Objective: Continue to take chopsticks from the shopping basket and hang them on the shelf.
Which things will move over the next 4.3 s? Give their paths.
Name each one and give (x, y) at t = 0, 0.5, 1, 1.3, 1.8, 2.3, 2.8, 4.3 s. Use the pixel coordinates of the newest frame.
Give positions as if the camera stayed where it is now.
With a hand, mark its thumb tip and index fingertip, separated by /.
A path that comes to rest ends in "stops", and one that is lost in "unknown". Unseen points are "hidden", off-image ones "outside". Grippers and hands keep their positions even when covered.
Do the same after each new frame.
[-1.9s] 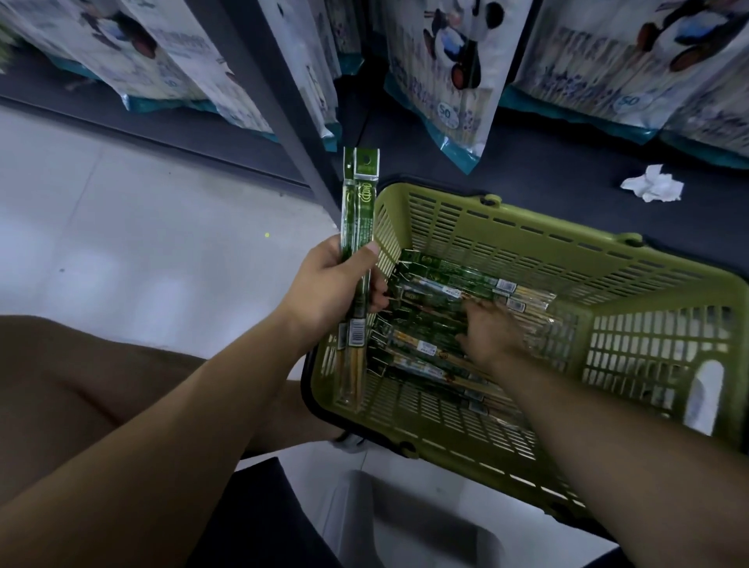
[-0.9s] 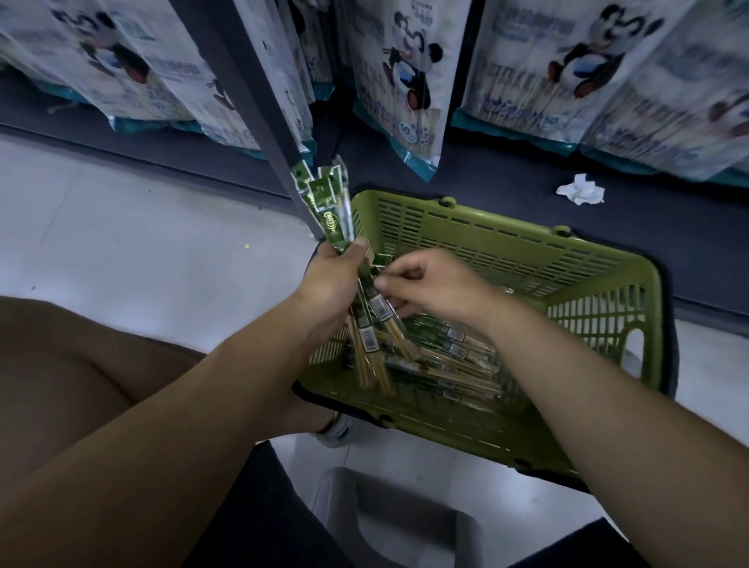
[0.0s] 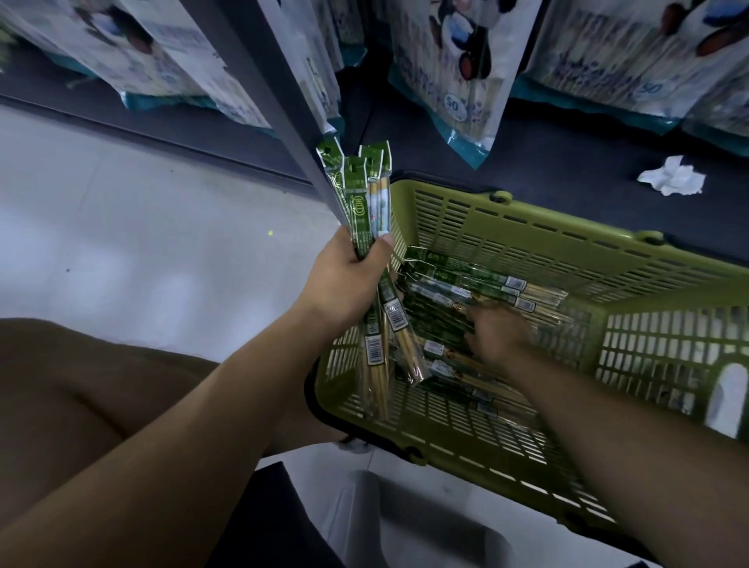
bunch of green chopstick packs: (367, 279) (380, 290) (387, 281) (375, 267) (379, 262) (378, 264) (395, 292) hidden
green chopstick pack: hidden hidden hidden hidden hidden (476, 320) (489, 301) hidden
chopstick pack with red label: (480, 342) (459, 301) (403, 283) (389, 272) (390, 266) (389, 268) (415, 295) hidden
left hand: (384, 232)/(378, 249) (400, 242)/(386, 247) (414, 268)/(404, 248) (395, 250)/(384, 237) (397, 250)/(386, 236) (396, 251)/(386, 238) (422, 269)/(413, 256) unknown
right hand: (469, 331)/(470, 314) (452, 311)/(448, 308) (394, 299)/(407, 301) (443, 306)/(449, 303) (466, 330)/(473, 299) (471, 323)/(474, 307) (462, 305)/(471, 312) unknown

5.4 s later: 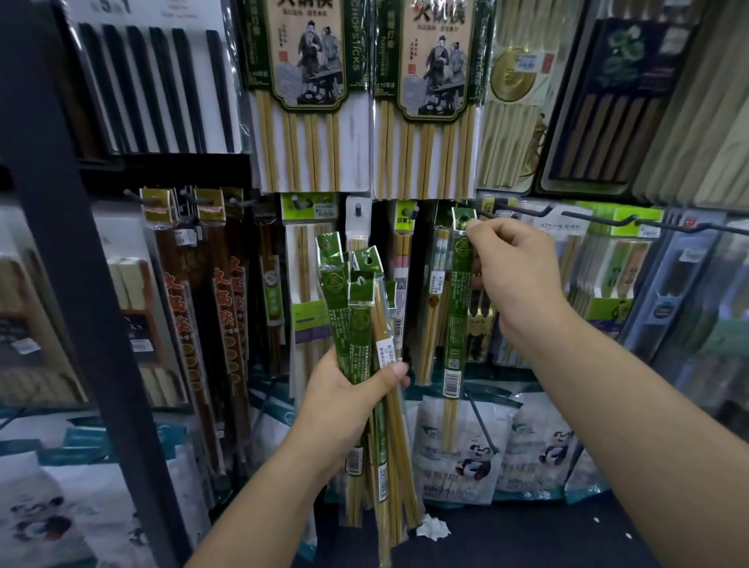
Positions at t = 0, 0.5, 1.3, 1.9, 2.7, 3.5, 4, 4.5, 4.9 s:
bunch of green chopstick packs: (370, 386) (367, 385) (360, 389) (359, 392) (355, 389) stops
green chopstick pack: (456, 328) (436, 297) (436, 285) (436, 285) (436, 285) (436, 285) hidden hidden hidden
chopstick pack with white sticker: (387, 381) (389, 379) (414, 378) (451, 340) (454, 337) (453, 309) (437, 298) stops
chopstick pack with red label: hidden hidden (385, 410) (381, 411) (377, 408) (379, 409) (384, 413) (444, 332) (451, 328)
left hand: (402, 363)/(394, 364) (399, 358)/(390, 355) (398, 353)/(390, 336) (390, 354)/(387, 350) (387, 355)/(380, 352) (392, 351)/(383, 343) (395, 356)/(389, 339) (385, 357)/(380, 348) (390, 358)/(383, 349)
right hand: (471, 223)/(460, 247) (462, 220)/(452, 246) (406, 297)/(411, 299) (450, 244)/(442, 253) (470, 220)/(454, 249) (463, 222)/(451, 249) (386, 308)/(382, 320) (465, 227)/(457, 244) (471, 220)/(460, 240)

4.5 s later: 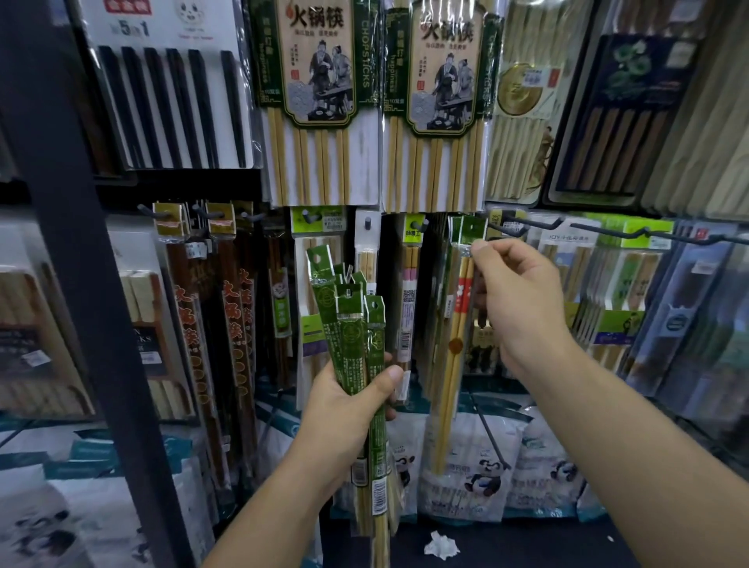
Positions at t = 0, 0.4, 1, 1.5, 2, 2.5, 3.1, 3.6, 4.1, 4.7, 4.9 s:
chopstick pack with red label: (455, 347) (462, 343) (460, 340) (465, 338) (459, 317) (448, 315) (448, 315) (448, 315) hidden hidden hidden
green chopstick pack: hidden hidden hidden hidden (383, 425) (391, 429) (457, 341) (466, 344) (457, 322) (446, 314) (446, 314)
green chopstick pack: hidden hidden hidden hidden hidden hidden hidden hidden (389, 413) (394, 419) (409, 401)
left hand: (395, 371)/(390, 362) (399, 373)/(393, 363) (402, 374)/(395, 364) (403, 373)/(396, 365) (407, 374)/(396, 365) (422, 376)/(406, 359) (400, 368)/(394, 372) (401, 370)/(393, 371) (407, 375)/(402, 369) (414, 369)/(404, 362) (397, 362)/(405, 367)
right hand: (475, 240)/(467, 257) (480, 233)/(470, 253) (479, 235)/(470, 259) (483, 233)/(477, 262) (468, 240)/(461, 258) (404, 326)/(401, 340) (477, 235)/(466, 258) (479, 235)/(469, 260) (468, 235)/(461, 257) (399, 311)/(395, 318) (421, 287)/(416, 297)

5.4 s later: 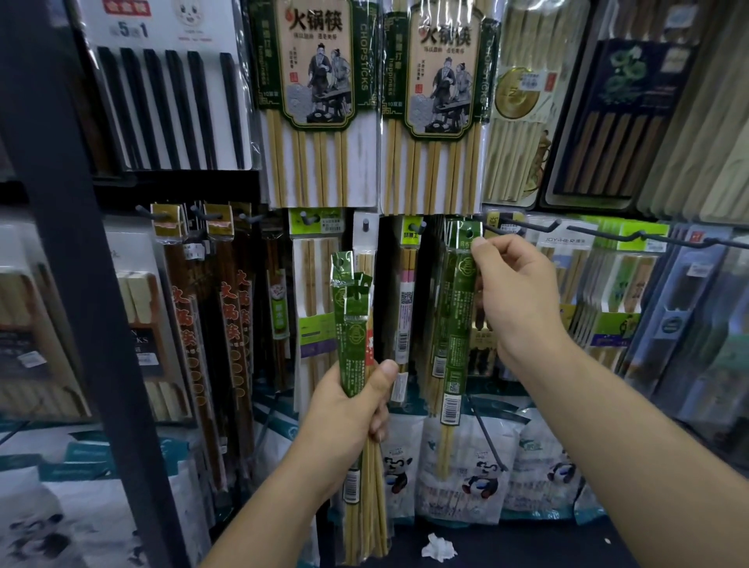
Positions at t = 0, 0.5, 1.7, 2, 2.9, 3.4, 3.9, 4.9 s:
green chopstick pack: (456, 349) (458, 346) (446, 327) (446, 327) (446, 327) hidden hidden hidden
chopstick pack with red label: (370, 416) (372, 415) (431, 353) (447, 343) (456, 317) (456, 317) (456, 317) hidden
chopstick pack with blue label: hidden hidden hidden hidden (379, 411) (431, 390) (470, 354) (455, 311)
left hand: (391, 363)/(377, 382) (387, 366)/(384, 381) (383, 361)/(378, 386) (387, 362)/(380, 383) (409, 380)/(385, 371) (387, 362)/(390, 378) (382, 362)/(396, 350) (392, 367)/(411, 370)
right hand: (477, 237)/(469, 256) (477, 239)/(470, 263) (465, 250)/(461, 262) (478, 236)/(474, 255) (440, 278)/(442, 293) (435, 281)/(426, 302) (480, 237)/(491, 278) (447, 276)/(458, 302)

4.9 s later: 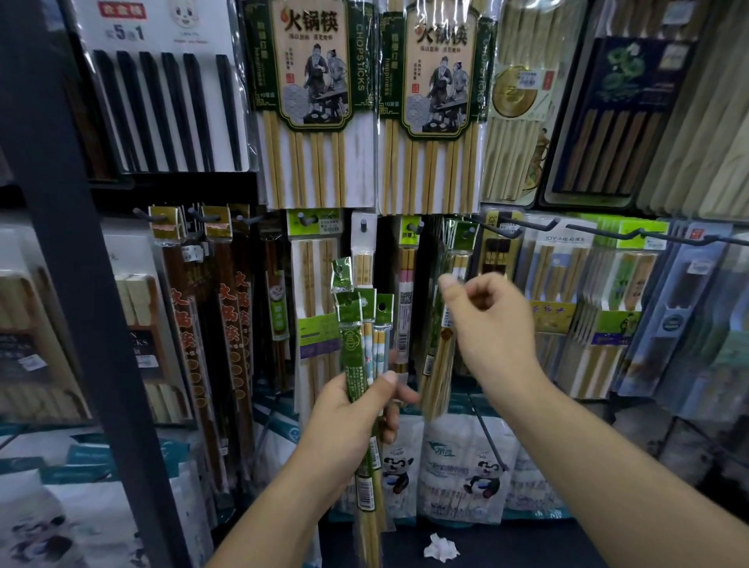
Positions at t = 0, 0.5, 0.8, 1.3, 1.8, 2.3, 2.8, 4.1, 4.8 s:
bunch of green chopstick packs: (363, 412) (365, 413) (353, 405) (358, 411) (359, 407) (357, 408) (370, 395) (370, 399) (373, 391)
chopstick pack with blue label: (379, 412) (394, 405) (455, 347) (457, 344) (454, 343) (451, 322) (452, 312) hidden hidden
green chopstick pack: hidden hidden hidden hidden (358, 422) (357, 423) (381, 420) (457, 346) (437, 324)
left hand: (392, 367)/(410, 371) (396, 371)/(413, 370) (379, 366)/(402, 365) (353, 348)/(384, 375) (376, 355)/(388, 382) (364, 373)/(375, 379) (389, 366)/(403, 354) (385, 371)/(400, 376) (389, 368)/(410, 360)
right hand: (446, 275)/(457, 302) (412, 305)/(406, 324) (476, 241)/(464, 267) (478, 234)/(469, 263) (477, 237)/(471, 266) (468, 244)/(466, 275) (400, 313)/(395, 325) (478, 233)/(471, 267) (428, 280)/(426, 296)

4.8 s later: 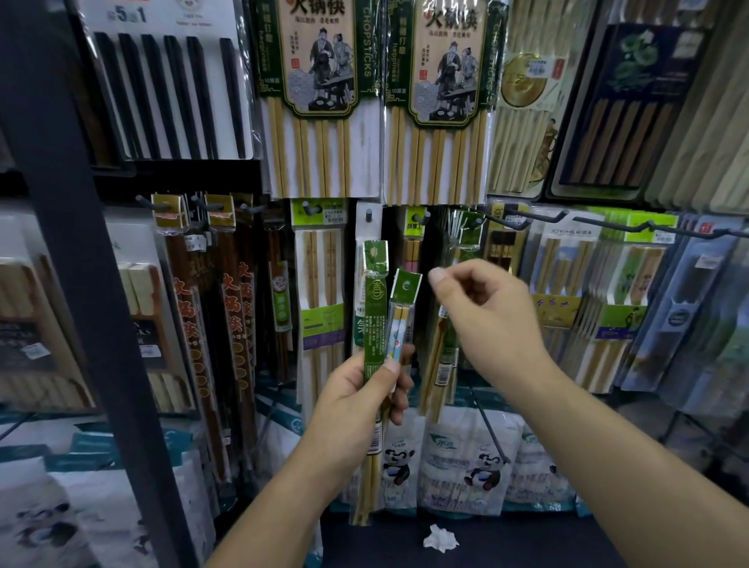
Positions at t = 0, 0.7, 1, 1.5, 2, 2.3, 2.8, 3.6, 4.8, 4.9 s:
chopstick pack with blue label: (385, 394) (456, 336) (458, 337) (463, 320) hidden hidden hidden hidden hidden hidden
green chopstick pack: hidden (375, 381) (376, 383) (396, 380) (454, 342) (464, 336) (461, 328) (451, 309) stops
left hand: (393, 359)/(414, 351) (390, 366)/(414, 364) (392, 366)/(414, 371) (402, 359)/(412, 378) (458, 329)/(465, 335) (468, 323)/(466, 328) (461, 326)/(456, 333) (452, 306)/(421, 283) (453, 243)/(437, 234) (452, 250)/(432, 240)
right hand: (433, 271)/(431, 287) (485, 221)/(475, 248) (484, 225)/(476, 252) (460, 258)/(454, 284) (482, 229)/(468, 252) (486, 220)/(476, 253) (481, 231)/(476, 259) unknown

